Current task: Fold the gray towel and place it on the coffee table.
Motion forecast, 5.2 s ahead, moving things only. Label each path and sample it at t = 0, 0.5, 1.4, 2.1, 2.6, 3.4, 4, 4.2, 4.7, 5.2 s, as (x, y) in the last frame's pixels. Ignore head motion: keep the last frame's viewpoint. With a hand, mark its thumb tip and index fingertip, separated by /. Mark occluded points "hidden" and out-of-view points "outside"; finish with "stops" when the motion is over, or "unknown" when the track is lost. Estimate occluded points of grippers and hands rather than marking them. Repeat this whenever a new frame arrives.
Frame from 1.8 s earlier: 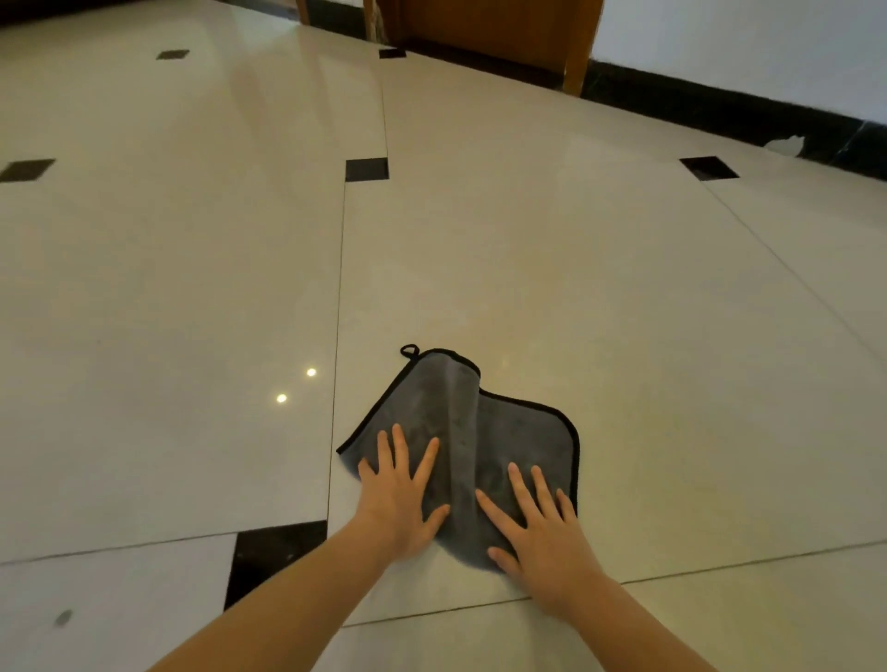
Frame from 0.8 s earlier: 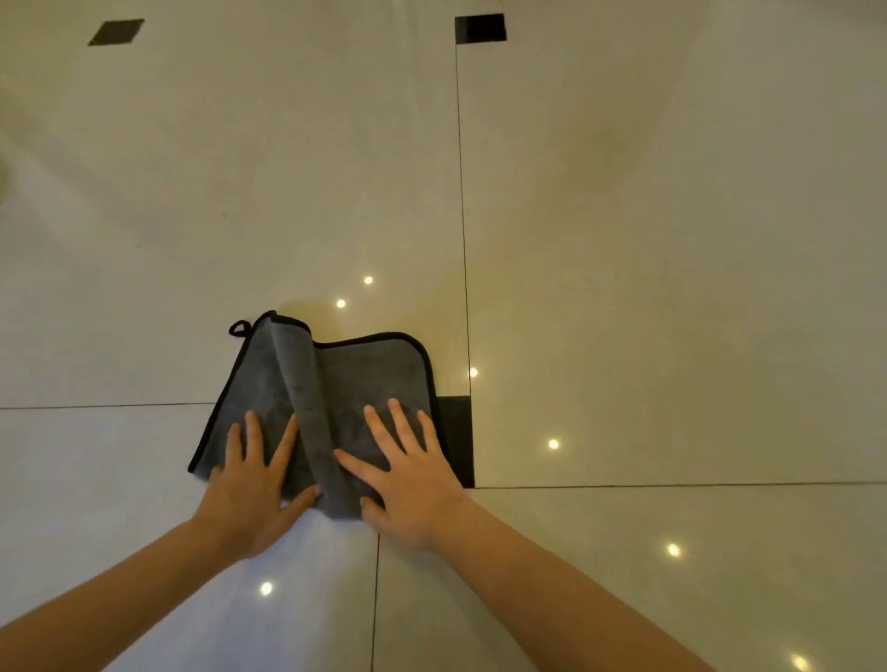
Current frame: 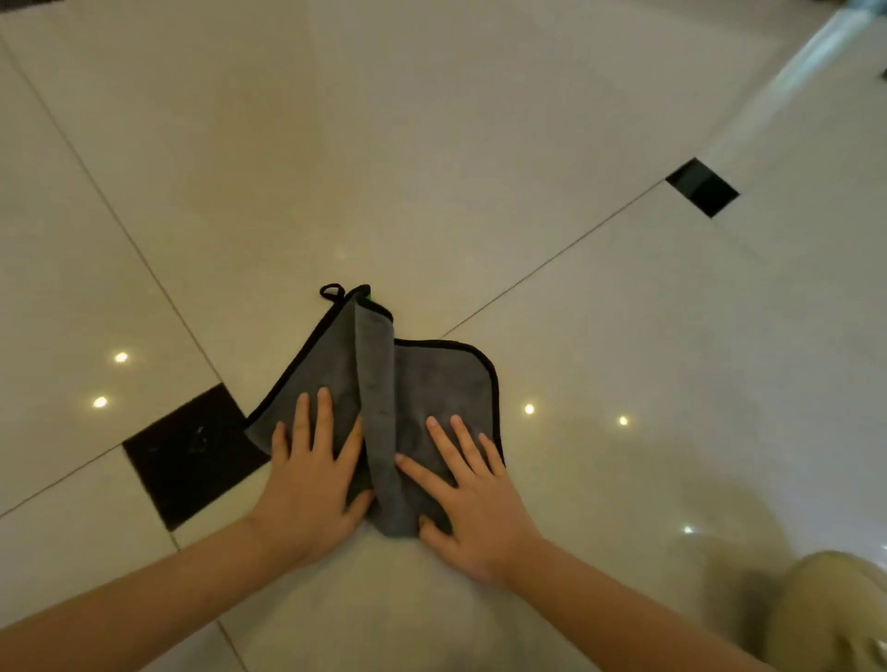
gray towel with black trim: (381, 418) (542, 428) (883, 481) outside (856, 452) (588, 379) (585, 379) (583, 379) (630, 379) (594, 374)
left hand: (368, 509)/(344, 437) (528, 504)/(528, 414) (827, 515)/(839, 448) outside (806, 477)/(812, 418) (512, 394)/(500, 338) (485, 367)/(459, 317) (484, 361)/(464, 323) (556, 330)/(546, 320) (491, 341)/(502, 362)
right hand: (414, 514)/(399, 449) (579, 532)/(565, 466) outside outside (884, 526)/outside (646, 460)/(647, 409) (672, 430)/(705, 387) (676, 419)/(702, 396) (717, 355)/(715, 362) (557, 361)/(564, 366)

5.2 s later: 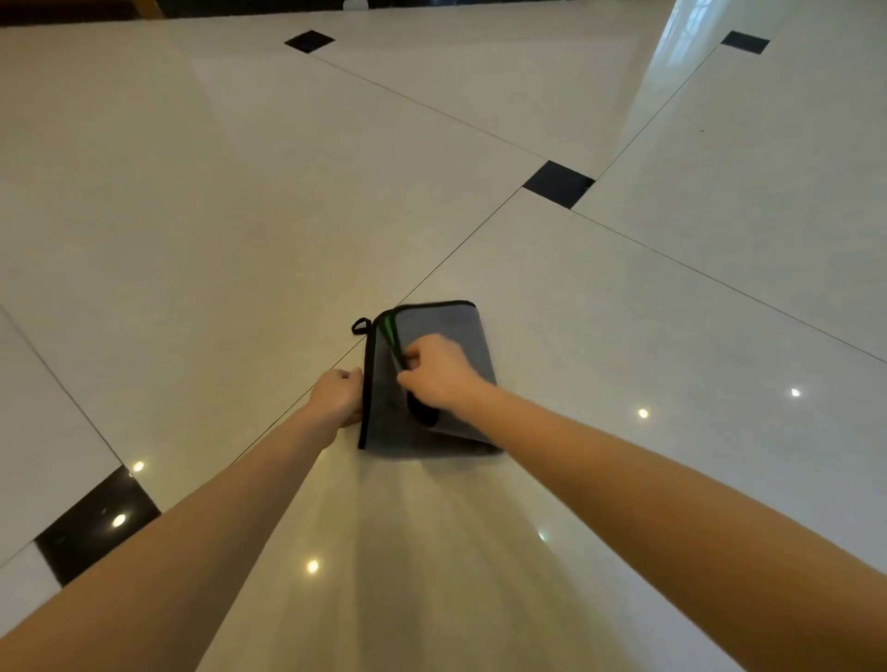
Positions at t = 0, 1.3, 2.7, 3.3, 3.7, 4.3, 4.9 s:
gray towel with black trim: (450, 377) (513, 317) hidden hidden hidden hidden hidden
left hand: (357, 371)/(370, 387) (477, 306)/(451, 303) unknown
right hand: (403, 374)/(407, 377) (571, 291)/(576, 277) unknown

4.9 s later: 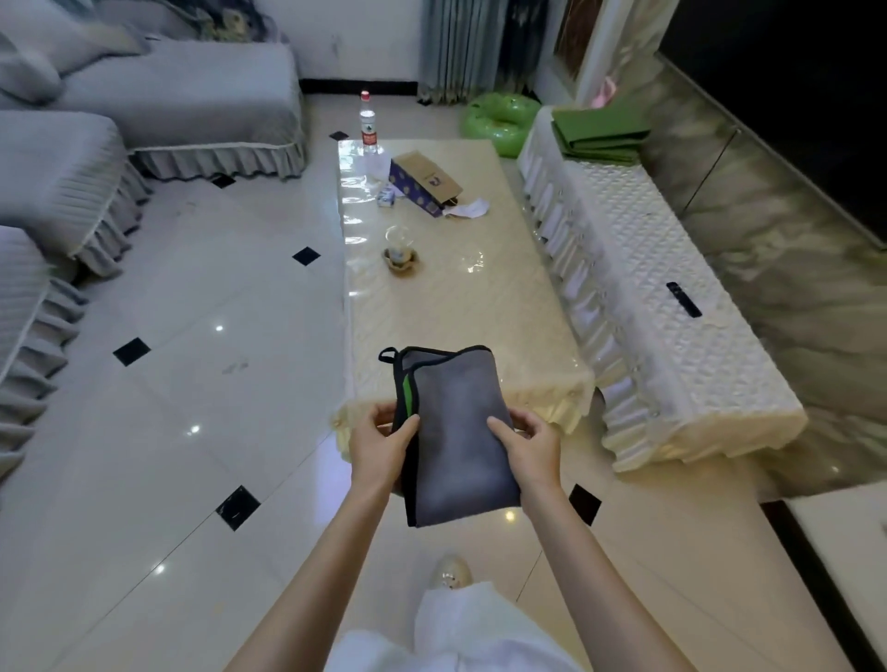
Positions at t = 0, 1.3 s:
gray towel with black trim: (455, 435) (526, 306)
left hand: (414, 418)/(405, 409) (509, 303)/(504, 298)
right hand: (486, 420)/(496, 409) (542, 303)/(544, 298)

